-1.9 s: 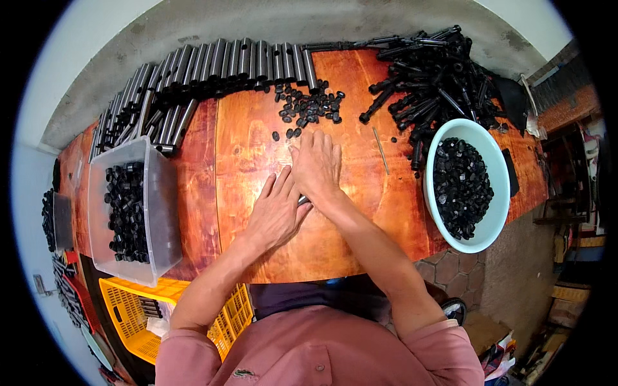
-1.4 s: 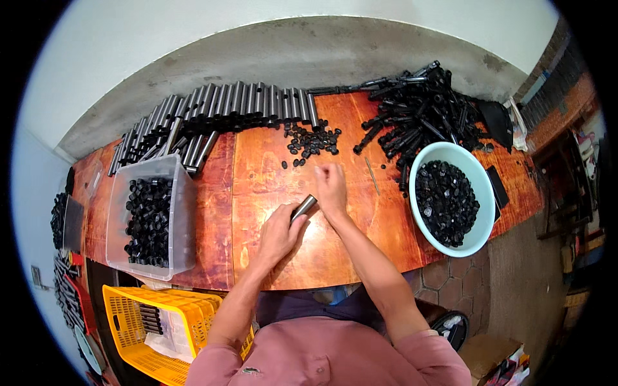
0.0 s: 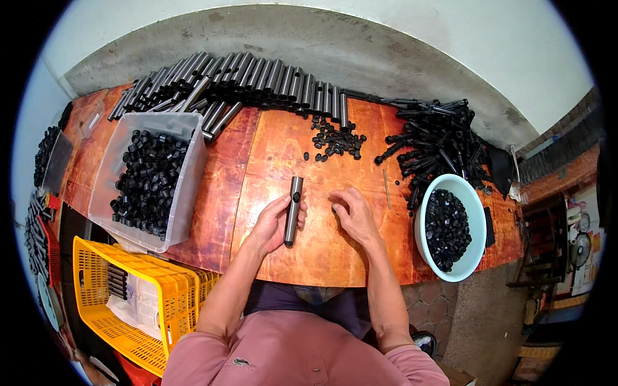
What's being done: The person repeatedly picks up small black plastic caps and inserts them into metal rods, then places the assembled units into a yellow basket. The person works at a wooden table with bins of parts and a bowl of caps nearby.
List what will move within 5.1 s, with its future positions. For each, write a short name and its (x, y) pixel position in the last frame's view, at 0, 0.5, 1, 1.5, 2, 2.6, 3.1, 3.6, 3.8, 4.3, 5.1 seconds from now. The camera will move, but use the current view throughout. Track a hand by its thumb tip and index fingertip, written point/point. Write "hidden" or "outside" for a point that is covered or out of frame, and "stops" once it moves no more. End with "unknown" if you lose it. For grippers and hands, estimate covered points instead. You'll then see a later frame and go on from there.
steel tube with side hole: (294, 211) (293, 211) (292, 213) (297, 218) (294, 219) (295, 224) (297, 224) (299, 225) (300, 225) (298, 228) (289, 225)
small black oval cap: (334, 208) (332, 208) (325, 209) (316, 218) (313, 215) (313, 217) (314, 215) (304, 214) hidden hidden hidden
left hand: (288, 195)/(304, 192) (288, 195)/(303, 193) (288, 196)/(302, 194) (314, 215)/(311, 204) (310, 214)/(307, 203) (311, 213)/(307, 208) (294, 201)/(310, 204) (299, 204)/(309, 200) (303, 207)/(312, 202) (299, 207)/(311, 206) (296, 203)/(306, 209)
right hand: (337, 203)/(335, 195) (334, 214)/(335, 203) (329, 213)/(331, 209) (322, 217)/(321, 215) (314, 222)/(318, 211) (313, 223)/(319, 212) (314, 222)/(319, 211) (306, 222)/(310, 210) (306, 220)/(310, 208) (312, 221)/(316, 213) (317, 223)/(318, 222)

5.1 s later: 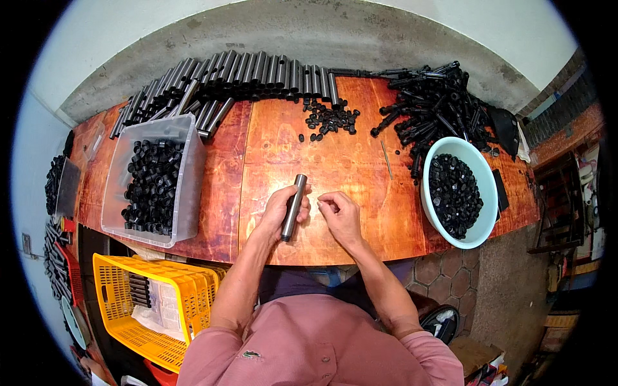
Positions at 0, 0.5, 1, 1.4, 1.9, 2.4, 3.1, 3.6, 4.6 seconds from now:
steel tube with side hole: (294, 207) (299, 209) (314, 214) (313, 207) (315, 208) (308, 212) stops
left hand: (297, 185)/(309, 190) (302, 189)/(311, 187) (325, 215)/(322, 196) (321, 209)/(318, 195) (321, 213)/(319, 198) (312, 220)/(310, 202) (314, 223)/(308, 210) (313, 226)/(308, 210) (317, 218)/(313, 190)
right hand: (321, 203)/(322, 201) (322, 201)/(323, 199) (327, 197)/(325, 189) (328, 199)/(324, 191) (331, 205)/(326, 197) (321, 186)/(323, 183) (305, 175)/(317, 160) (308, 175)/(321, 161) (314, 177)/(322, 157)

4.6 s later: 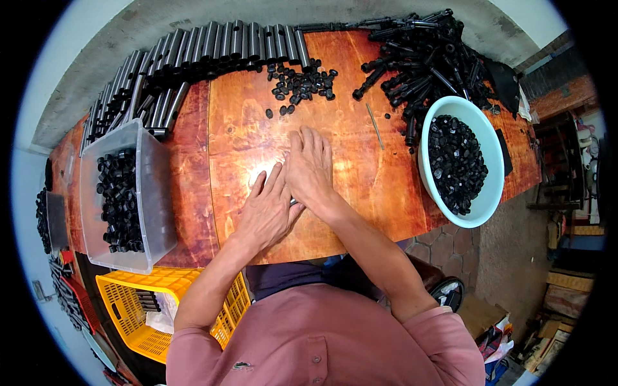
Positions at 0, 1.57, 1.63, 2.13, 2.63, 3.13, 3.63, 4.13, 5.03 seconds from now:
steel tube with side hole: (293, 202) (286, 189) (281, 189) (247, 196) (251, 196) (250, 195) (268, 209) stops
small black oval cap: hidden hidden hidden hidden hidden hidden (309, 158) (305, 170) (292, 178)
left hand: (301, 204)/(292, 172) (299, 201)/(286, 184) (293, 196)/(281, 180) (242, 177)/(255, 174) (252, 181)/(258, 174) (247, 179)/(257, 174) (257, 193)/(273, 182) stops
right hand: (291, 157)/(297, 133) (296, 141)/(306, 124) (304, 142)/(312, 128) (290, 182)/(291, 176) (288, 115)/(289, 107) (297, 161)/(299, 154) (313, 164)/(319, 152) (306, 172)/(304, 164) (296, 183)/(297, 171)

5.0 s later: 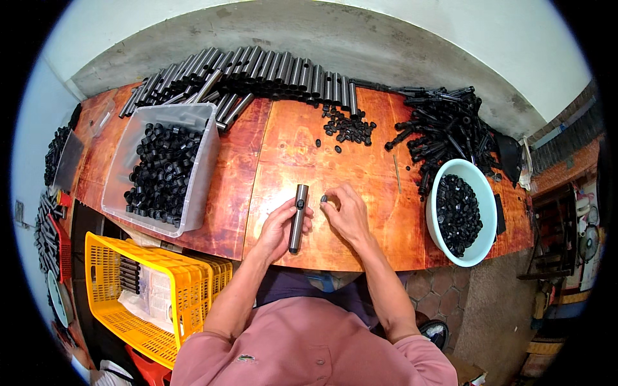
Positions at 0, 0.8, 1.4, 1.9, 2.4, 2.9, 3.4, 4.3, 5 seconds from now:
steel tube with side hole: (298, 219) (301, 220) (300, 223) (299, 224) (302, 224) (312, 237) (319, 255) (319, 250) (316, 259)
small black oval cap: (323, 200) (306, 206) hidden hidden hidden hidden hidden hidden hidden
left hand: (294, 206)/(305, 197) (299, 209)/(305, 197) (300, 204)/(306, 200) (304, 203)/(311, 205) (305, 203)/(313, 205) (312, 216)/(323, 221) (322, 232)/(331, 240) (330, 232)/(332, 235) (330, 235)/(338, 245)
right hand: (325, 204)/(329, 195) (309, 211)/(311, 202) (305, 215)/(305, 203) outside outside (426, 301)/(428, 291) (325, 222)/(326, 221) (333, 221)/(331, 217) (334, 225)/(334, 223)

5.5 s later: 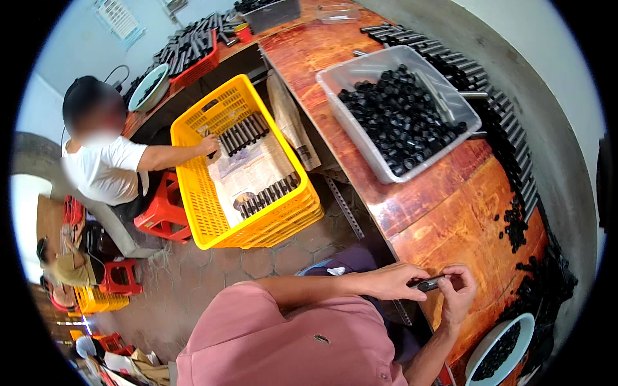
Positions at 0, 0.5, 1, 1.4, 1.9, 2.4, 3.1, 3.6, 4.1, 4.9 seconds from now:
steel tube with side hole: (421, 287) (230, 172) (235, 218) (241, 226) (241, 223) hidden hidden hidden hidden hidden
steel tube with side hole: (470, 95) (470, 95) (470, 95) (470, 95) (470, 95) (470, 95) (463, 91) (493, 84) (500, 193) (474, 268)
left hand: (423, 299)/(429, 283) (238, 171)/(235, 171) (237, 215)/(230, 208) (236, 223)/(238, 215) (226, 183)/(224, 178) (366, 101)/(376, 91) (460, 102)/(456, 83) (498, 90)/(495, 79) (506, 187)/(508, 186) (478, 240)/(477, 260)
right hand: (438, 280)/(445, 273) (444, 260)/(442, 261) (445, 257)/(443, 260) (445, 255)/(444, 259) (436, 258)/(436, 259) (427, 249)/(428, 250) (422, 244)/(423, 243) (424, 242)/(424, 242) (441, 248)/(438, 248) (498, 272)/(492, 267)

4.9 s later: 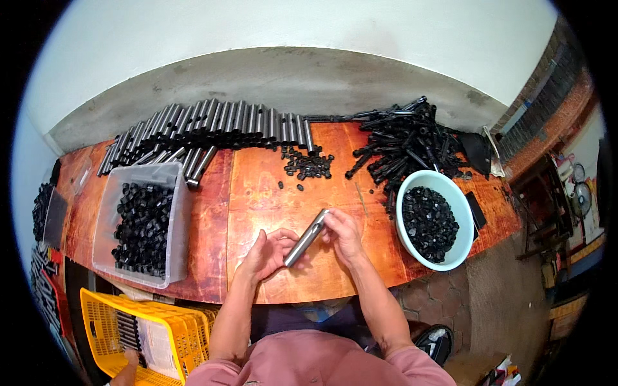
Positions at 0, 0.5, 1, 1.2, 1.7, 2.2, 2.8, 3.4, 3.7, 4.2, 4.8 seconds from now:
steel tube with side hole: (305, 238) (286, 239) (280, 232) (281, 232) (272, 230) (281, 243) (284, 242) (286, 242) (286, 242) (281, 237) (276, 230)
long black plastic insert: (360, 163) (362, 162) (353, 165) (325, 205) (304, 232) (307, 244) (302, 242) (305, 242) (305, 243) (297, 236) (302, 231)
left hand: (269, 231)/(298, 233) (285, 226)/(296, 229) (280, 221)/(289, 220) (282, 222)/(290, 219) (277, 224)/(281, 225) (283, 236)/(290, 241) (299, 248)/(296, 236) (307, 248)/(302, 236) (303, 243)/(302, 237) (295, 236)/(293, 227) (271, 217)/(285, 217)
right hand: (326, 214)/(320, 215) (343, 174)/(354, 167) (358, 175)/(367, 171) (334, 217)/(335, 212) (330, 228)/(323, 232) (330, 211)/(325, 226) (317, 210)/(310, 221) (308, 217)/(304, 222) (307, 216)/(304, 222) (301, 242)/(302, 240) (307, 247)/(308, 248)

